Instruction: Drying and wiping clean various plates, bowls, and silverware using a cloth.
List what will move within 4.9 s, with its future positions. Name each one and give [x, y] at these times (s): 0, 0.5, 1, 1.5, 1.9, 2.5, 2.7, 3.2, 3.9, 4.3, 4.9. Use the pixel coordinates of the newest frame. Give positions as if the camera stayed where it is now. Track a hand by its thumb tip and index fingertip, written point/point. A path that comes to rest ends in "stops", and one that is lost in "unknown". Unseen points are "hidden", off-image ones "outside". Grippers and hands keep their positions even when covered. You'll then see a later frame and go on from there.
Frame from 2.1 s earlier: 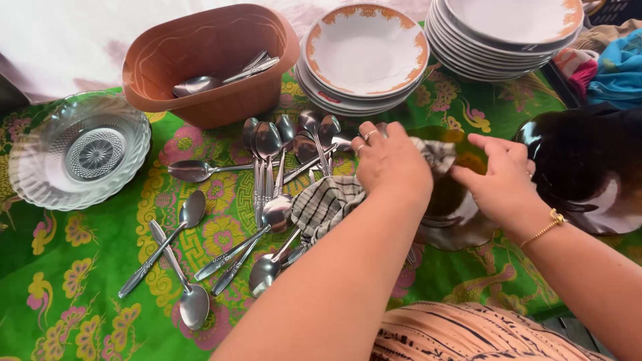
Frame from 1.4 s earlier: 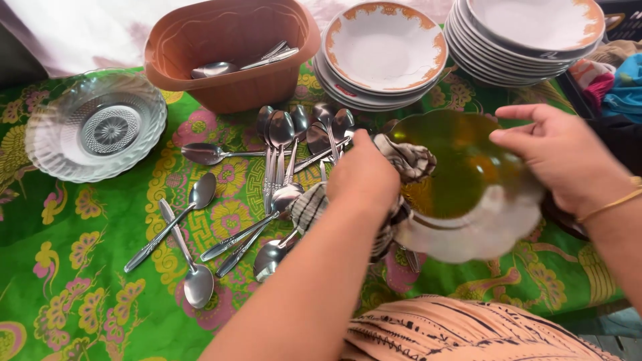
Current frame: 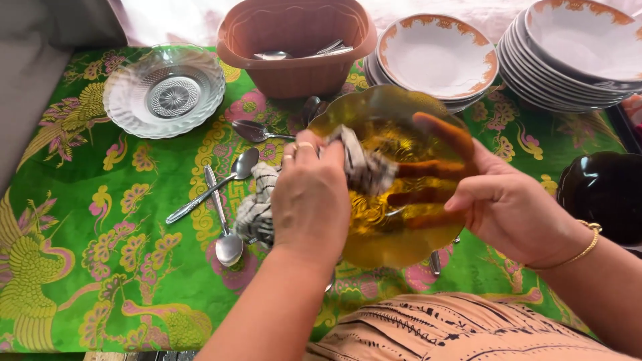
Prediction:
amber glass plate: [389, 178] [413, 174] [420, 183] [413, 200] [371, 163] [408, 205] [409, 207] [392, 179] [411, 204] [391, 176] [405, 208]
checkered dish cloth: [351, 165] [365, 174] [361, 136] [360, 162] [317, 136] [378, 168] [382, 168] [347, 147] [361, 180] [318, 164] [357, 184]
left hand: [330, 169]/[335, 154] [353, 173]/[376, 140] [334, 124]/[369, 70] [338, 140]/[346, 110] [292, 124]/[287, 93] [353, 146]/[365, 117] [353, 145]/[373, 108] [316, 138]/[323, 102] [341, 174]/[347, 142] [310, 161]/[296, 140] [332, 168]/[338, 139]
right hand: [458, 208]/[417, 120] [481, 185]/[426, 114] [471, 166]/[406, 118] [453, 175]/[387, 148] [420, 180]/[385, 117] [440, 181]/[393, 154] [439, 180]/[396, 153] [449, 140]/[406, 123] [406, 173]/[402, 173] [427, 157]/[403, 138] [403, 184]/[388, 174]

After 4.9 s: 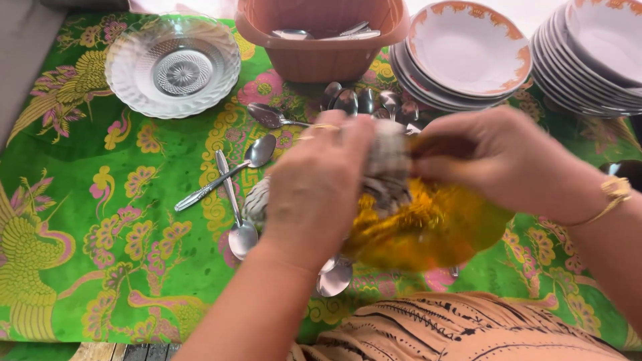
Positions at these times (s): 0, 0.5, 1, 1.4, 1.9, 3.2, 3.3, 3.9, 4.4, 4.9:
amber glass plate: [421, 201] [394, 183] [423, 194] [406, 172] [414, 197] [419, 198] [420, 182] [431, 178] [427, 177] [439, 177]
checkered dish cloth: [379, 172] [343, 157] [360, 171] [343, 141] [353, 169] [389, 166] [358, 146] [356, 163] [350, 140] [376, 159]
left hand: [353, 154]/[362, 124] [310, 152]/[314, 115] [332, 163]/[342, 126] [326, 136]/[328, 107] [323, 163]/[339, 129] [368, 158]/[373, 118] [338, 143]/[337, 123] [342, 149]/[342, 122] [338, 138]/[342, 120] [345, 151]/[363, 119]
right hand: [424, 175]/[408, 165] [425, 153]/[406, 138] [435, 161]/[416, 149] [446, 158]/[419, 133] [433, 171]/[413, 155] [436, 173]/[407, 148] [460, 154]/[430, 127] [463, 152]/[446, 132] [471, 162]/[440, 131] [467, 157]/[452, 133]

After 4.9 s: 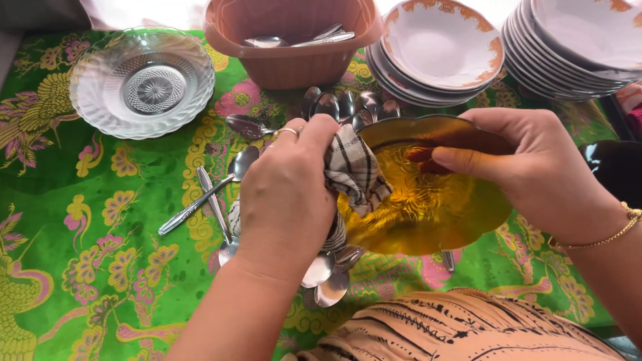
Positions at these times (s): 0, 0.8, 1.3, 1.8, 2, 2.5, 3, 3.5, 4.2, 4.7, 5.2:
amber glass plate: [416, 186] [399, 184] [401, 193] [394, 193] [412, 181] [395, 131] [411, 167] [387, 175] [397, 190] [414, 205] [399, 183]
checkered dish cloth: [351, 175] [382, 147] [382, 149] [387, 158] [335, 165] [321, 109] [326, 162] [346, 144] [359, 147] [401, 164] [352, 133]
left hand: [319, 169]/[333, 135] [379, 115]/[371, 104] [348, 138]/[361, 102] [374, 131]/[379, 108] [317, 153]/[318, 108] [316, 105]/[299, 75] [303, 150]/[306, 126] [310, 128]/[326, 94] [338, 139]/[332, 115] [372, 133]/[398, 100] [343, 124]/[329, 103]
right hand: [442, 164]/[425, 140] [423, 181]/[400, 152] [428, 168]/[403, 138] [421, 192]/[403, 174] [438, 160]/[426, 143] [434, 158]/[409, 119] [447, 154]/[426, 138] [426, 168]/[400, 128] [440, 149]/[412, 122] [439, 187]/[411, 161] [451, 153]/[401, 130]

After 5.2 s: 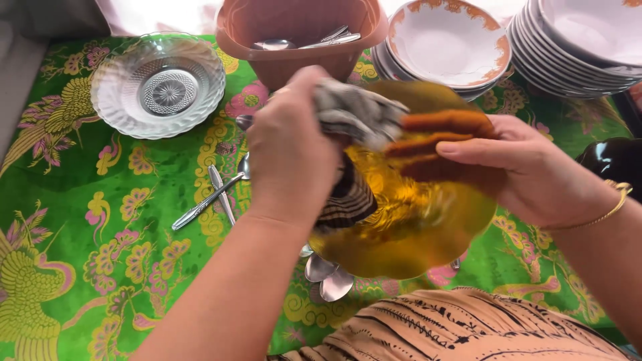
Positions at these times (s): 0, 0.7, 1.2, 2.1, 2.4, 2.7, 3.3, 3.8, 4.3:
amber glass plate: [401, 180] [415, 190] [393, 179] [385, 172] [404, 173] [406, 194] [410, 195] [416, 181] [379, 195]
checkered dish cloth: [353, 130] [355, 174] [358, 153] [343, 139] [332, 150] [379, 152] [371, 148] [364, 143] [318, 183]
left hand: [345, 122]/[331, 101] [331, 149]/[337, 128] [328, 120]/[348, 85] [316, 114]/[325, 95] [319, 134]/[324, 111] [355, 138]/[365, 108] [344, 127]/[360, 104] [359, 135]/[343, 122] [300, 173]/[296, 143]
right hand: [453, 150]/[404, 128] [443, 173]/[405, 141] [436, 175]/[394, 130] [428, 169]/[392, 128] [439, 152]/[407, 126] [428, 166]/[403, 147] [436, 177]/[413, 148] [470, 149]/[434, 128] [440, 216]/[384, 138]

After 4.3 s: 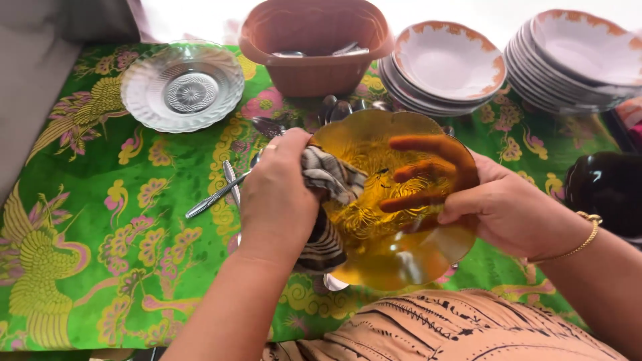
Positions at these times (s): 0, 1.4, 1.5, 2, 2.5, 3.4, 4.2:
amber glass plate: [389, 199] [424, 179] [417, 197] [407, 214] [429, 208] [424, 201] [392, 159]
checkered dish cloth: [329, 186] [346, 156] [375, 167] [398, 176] [413, 168] [408, 161] [323, 146]
left hand: [312, 176]/[310, 147] [339, 149]/[335, 116] [351, 139]/[373, 119] [390, 140]/[401, 129] [392, 150]/[407, 118] [371, 134]/[396, 106] [370, 161]/[385, 101]
right hand: [448, 221]/[396, 144] [464, 144]/[434, 129] [440, 163]/[411, 145] [426, 198]/[399, 177] [450, 179]/[412, 161] [454, 166]/[420, 155] [463, 127]/[409, 124]

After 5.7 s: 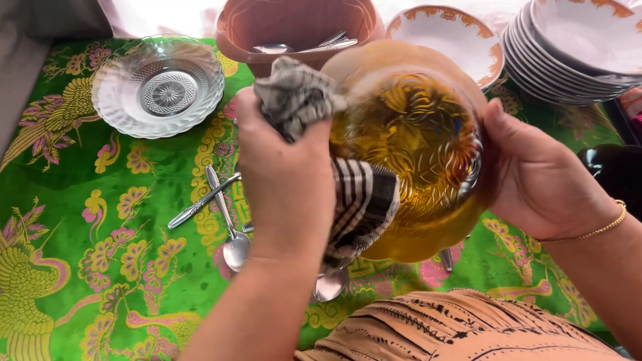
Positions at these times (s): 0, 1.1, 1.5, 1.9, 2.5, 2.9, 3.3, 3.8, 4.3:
amber glass plate: [403, 152] [424, 206] [441, 207] [425, 180] [439, 208] [423, 180] [440, 202] [413, 174] [439, 207]
checkered dish cloth: [321, 135] [413, 172] [398, 177] [381, 145] [407, 180] [354, 164] [384, 184] [337, 162] [375, 184]
left hand: [331, 107]/[302, 88] [420, 164]/[432, 138] [410, 159]/[406, 132] [384, 132]/[379, 109] [413, 168]/[410, 151] [361, 145]/[353, 124] [388, 173]/[387, 150] [336, 138]/[332, 126] [382, 178]/[375, 159]
right hand: [492, 106]/[444, 109] [462, 149]/[430, 142] [466, 132]/[444, 139] [489, 114]/[445, 113] [459, 143]/[438, 151] [483, 119]/[442, 117] [484, 115]/[464, 139] [488, 133]/[444, 133] [475, 144]/[462, 153]

